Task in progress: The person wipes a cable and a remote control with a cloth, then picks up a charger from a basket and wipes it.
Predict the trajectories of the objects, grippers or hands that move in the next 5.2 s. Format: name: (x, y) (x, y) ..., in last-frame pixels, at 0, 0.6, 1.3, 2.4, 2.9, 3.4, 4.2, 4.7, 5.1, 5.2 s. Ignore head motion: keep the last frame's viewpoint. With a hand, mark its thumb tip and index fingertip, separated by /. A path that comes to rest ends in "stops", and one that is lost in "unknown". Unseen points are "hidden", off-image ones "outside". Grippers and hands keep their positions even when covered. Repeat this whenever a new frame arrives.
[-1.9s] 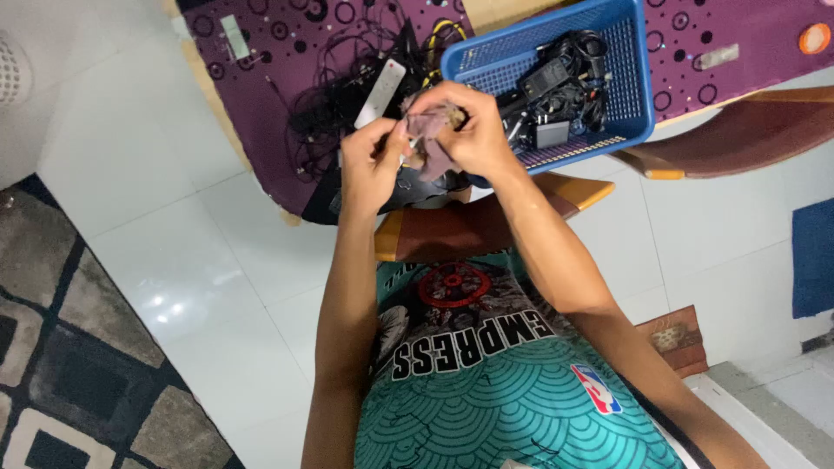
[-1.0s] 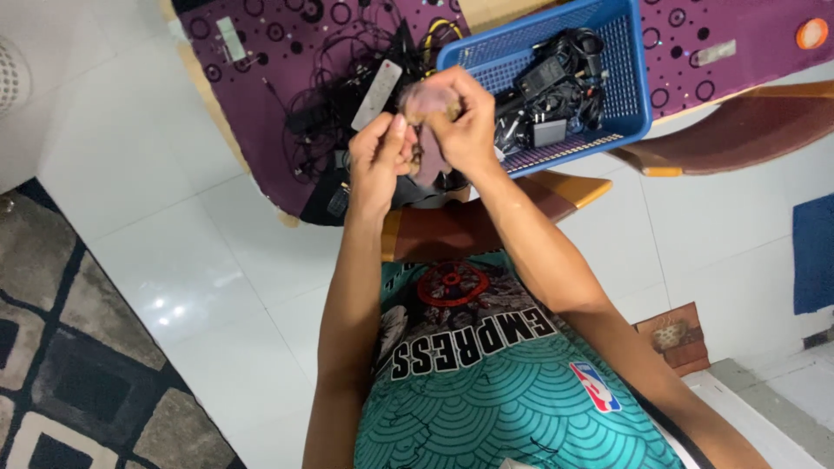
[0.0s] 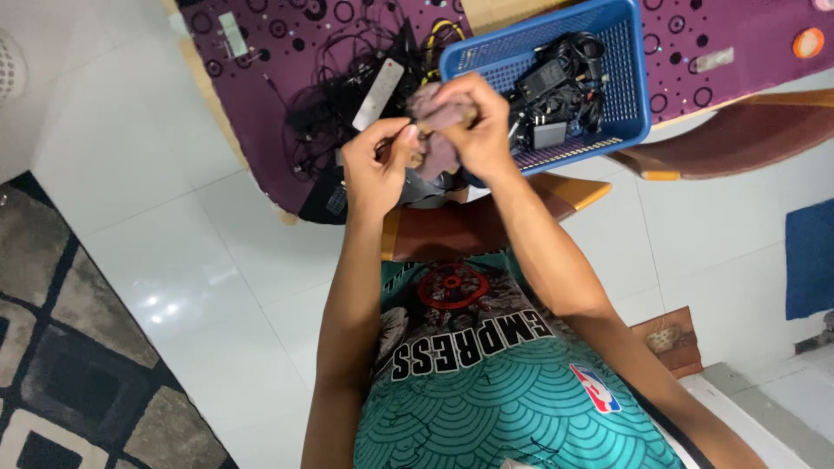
mauve cleaning cloth: (439, 125) (426, 123) (440, 114) (437, 114) (425, 129) (454, 118) (441, 115) (428, 115) (410, 138) (410, 135)
thin black cable: (390, 143) (381, 146) (403, 134) (398, 137) (389, 150) (389, 147) (384, 144) (384, 148) (375, 154) (379, 157)
left hand: (411, 130)/(411, 124) (397, 128)/(407, 136) (415, 123)/(419, 127) (417, 129)/(417, 128) (405, 133)/(406, 127) (399, 133)/(404, 133) (396, 132)/(392, 131) (399, 135)/(397, 135) (393, 136)/(387, 130) (397, 138)/(390, 134)
right hand: (431, 115)/(442, 102) (425, 119)/(424, 110) (448, 108)/(441, 89) (453, 108)/(444, 93) (428, 133)/(423, 114) (458, 83)/(460, 73) (435, 108)/(418, 100) (441, 103)/(424, 90) (402, 125)/(393, 114) (408, 126)/(400, 118)

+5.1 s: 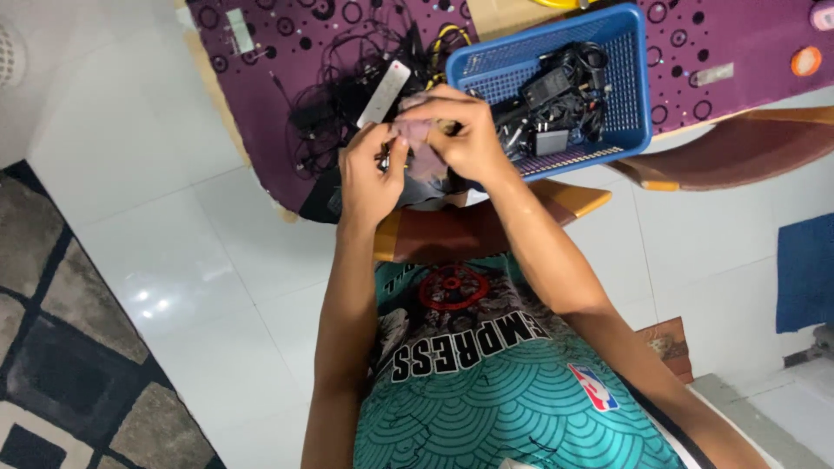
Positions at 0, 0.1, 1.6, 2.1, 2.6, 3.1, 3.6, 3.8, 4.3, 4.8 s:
mauve cleaning cloth: (420, 138) (419, 136) (425, 103) (432, 98) (407, 140) (403, 130) (401, 137) stops
thin black cable: (383, 154) (387, 157) (385, 143) (389, 144) (371, 157) (353, 138) (350, 133) (348, 133) (350, 131) (372, 108)
left hand: (402, 136)/(396, 130) (406, 138)/(399, 134) (394, 136)/(405, 145) (401, 142)/(408, 151) (390, 136)/(385, 135) (375, 115)/(380, 103) (378, 119)/(374, 117) (374, 117)/(371, 114) (370, 112)/(371, 109) (381, 122)/(381, 114)
right hand: (412, 126)/(403, 114) (417, 127)/(409, 118) (438, 94)/(434, 80) (429, 76)/(438, 55) (396, 133)/(406, 114) (386, 136)/(409, 122) (406, 150)/(404, 130) (399, 143)/(407, 127) (392, 143)/(405, 128) (399, 146)/(406, 134)

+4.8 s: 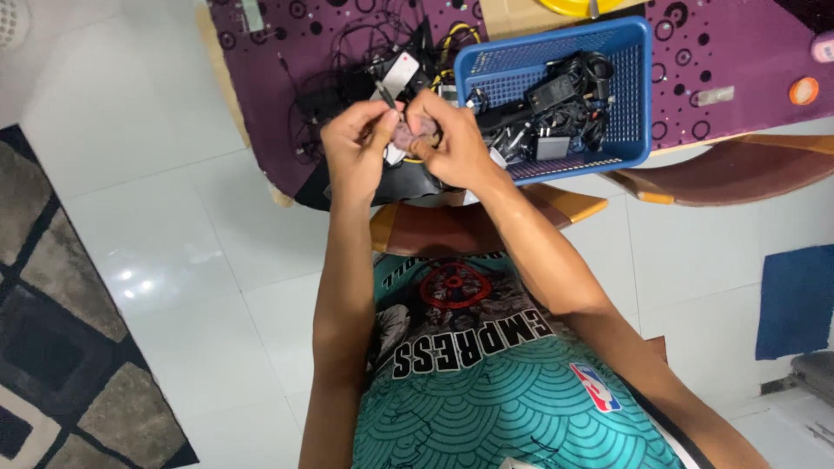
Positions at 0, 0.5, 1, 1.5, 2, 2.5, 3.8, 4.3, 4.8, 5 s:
mauve cleaning cloth: (412, 132) (434, 165) (429, 118) (421, 92) (413, 113) (434, 97) (447, 104) (417, 101) (422, 121) (435, 96)
thin black cable: (387, 100) (352, 105) (387, 133) (370, 133) (375, 138) (389, 140) (398, 132) (385, 149) stops
left hand: (395, 115)/(395, 107) (338, 89)/(346, 88) (381, 106)/(385, 100) (394, 120)/(392, 113) (395, 122)/(391, 116) (408, 125)/(403, 118) (396, 124)/(409, 137) (409, 128)/(403, 124) (408, 133)/(401, 123) (410, 131)/(400, 117)
right hand: (412, 140)/(420, 128) (436, 170)/(441, 162) (423, 116)/(442, 103) (405, 87)/(428, 78) (400, 110)/(421, 95) (426, 80)/(444, 82) (441, 105)/(472, 95) (418, 98)/(437, 100) (419, 116)/(439, 99) (431, 90)/(453, 83)

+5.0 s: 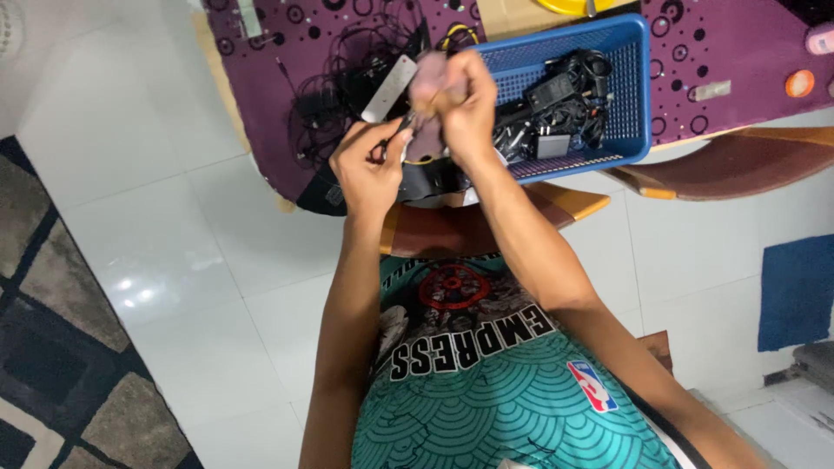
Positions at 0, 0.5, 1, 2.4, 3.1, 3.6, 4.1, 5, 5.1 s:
mauve cleaning cloth: (430, 96) (420, 124) (419, 123) (445, 136) (573, 113) (574, 125) (557, 134) (571, 123) (561, 117)
thin black cable: (383, 146) (388, 152) (372, 120) (405, 153) (403, 105) hidden hidden hidden hidden
black battery charger: (509, 114) (509, 114) (509, 114) (509, 114) (509, 114) (509, 114) (509, 114) (540, 84) (542, 77)
left hand: (406, 133)/(395, 120) (404, 147)/(402, 113) (401, 103)/(398, 94) (402, 147)/(401, 142) (406, 106)/(402, 80) (478, 112)/(485, 99) (489, 130)/(500, 92) (501, 118)/(488, 89) (502, 116)/(486, 84)
right hand: (426, 91)/(447, 83) (407, 119)/(432, 109) (408, 126)/(438, 119) (461, 144)/(469, 131) (579, 98)/(609, 110) (581, 105)/(604, 115) (561, 125)/(583, 125) (574, 107)/(597, 100) (561, 106)/(585, 86)

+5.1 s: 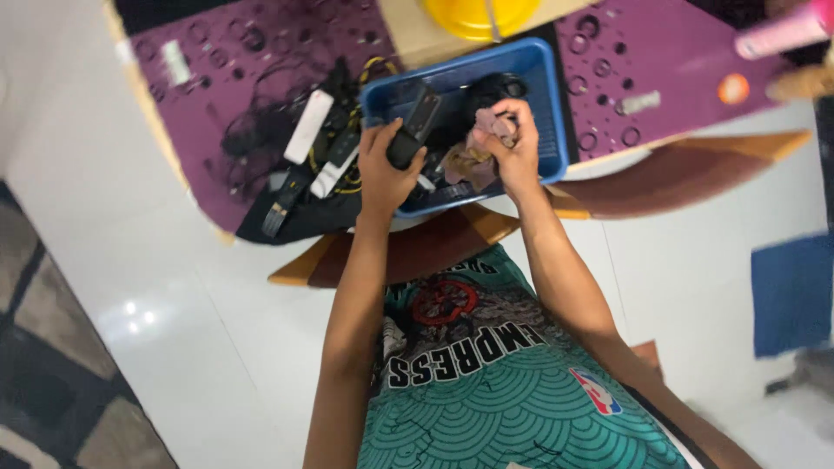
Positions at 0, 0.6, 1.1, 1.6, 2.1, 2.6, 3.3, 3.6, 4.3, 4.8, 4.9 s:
mauve cleaning cloth: (478, 147) (321, 191) (250, 239) (239, 242) (260, 244) (262, 196) (331, 153) (325, 161) (308, 160) (287, 141) (285, 122)
black battery charger: (413, 128) (266, 193) (201, 217) (172, 243) (168, 239) (199, 185) (266, 129) (259, 125) (248, 113) (261, 103) (272, 104)
left hand: (421, 150)/(399, 121) (326, 197)/(298, 168) (234, 214)/(238, 193) (214, 234)/(221, 210) (207, 232)/(206, 208) (232, 186)/(236, 161) (282, 135)/(299, 114) (275, 132)/(291, 111) (269, 126)/(289, 106) (290, 132)/(291, 97) (294, 132)/(301, 105)
right hand: (477, 137)/(496, 117) (320, 191)/(309, 177) (257, 240)/(233, 238) (256, 243)/(219, 240) (275, 242)/(246, 246) (276, 195)/(244, 191) (338, 156)/(313, 145) (341, 163)/(311, 156) (318, 168)/(295, 158) (307, 157)/(278, 140) (303, 139)/(278, 122)

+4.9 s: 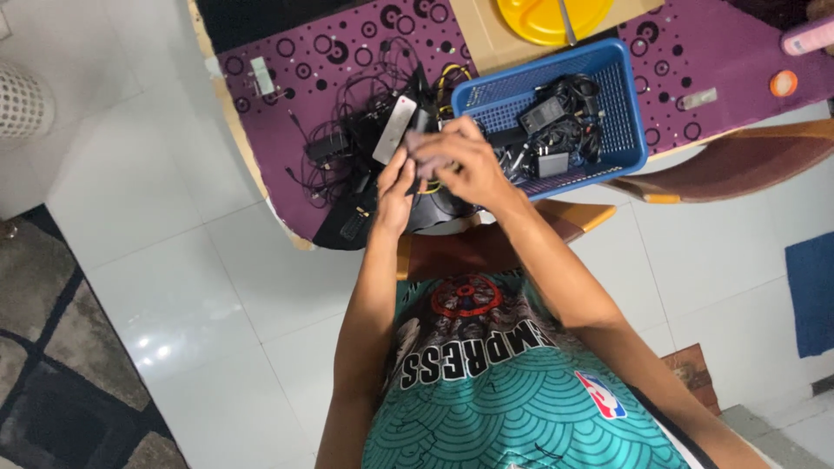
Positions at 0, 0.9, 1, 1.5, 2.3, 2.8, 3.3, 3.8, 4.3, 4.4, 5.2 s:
mauve cleaning cloth: (425, 152) (421, 175) (433, 166) (439, 157) (443, 139) (441, 141) (412, 166) (415, 176) (411, 179) (409, 191) (433, 161)
black battery charger: (418, 137) (414, 152) (412, 166) (404, 163) (397, 166) (387, 155) (395, 149) (395, 144) (386, 138) (382, 138) (372, 139)
left hand: (411, 162)/(414, 137) (399, 168)/(414, 147) (400, 168)/(414, 143) (415, 171)/(417, 153) (386, 164)/(403, 163) (367, 155)/(391, 150) (376, 156)/(393, 152) (380, 152)/(393, 154) (376, 148)/(387, 135) (372, 147)/(381, 134) (355, 146)/(360, 126)
right hand: (436, 167)/(422, 153) (425, 184)/(414, 175) (432, 163)/(425, 151) (439, 150)/(428, 139) (455, 148)/(435, 136) (444, 154)/(437, 133) (409, 183)/(405, 167) (414, 189)/(409, 172) (411, 192)/(399, 175) (413, 199)/(397, 192) (437, 172)/(425, 162)

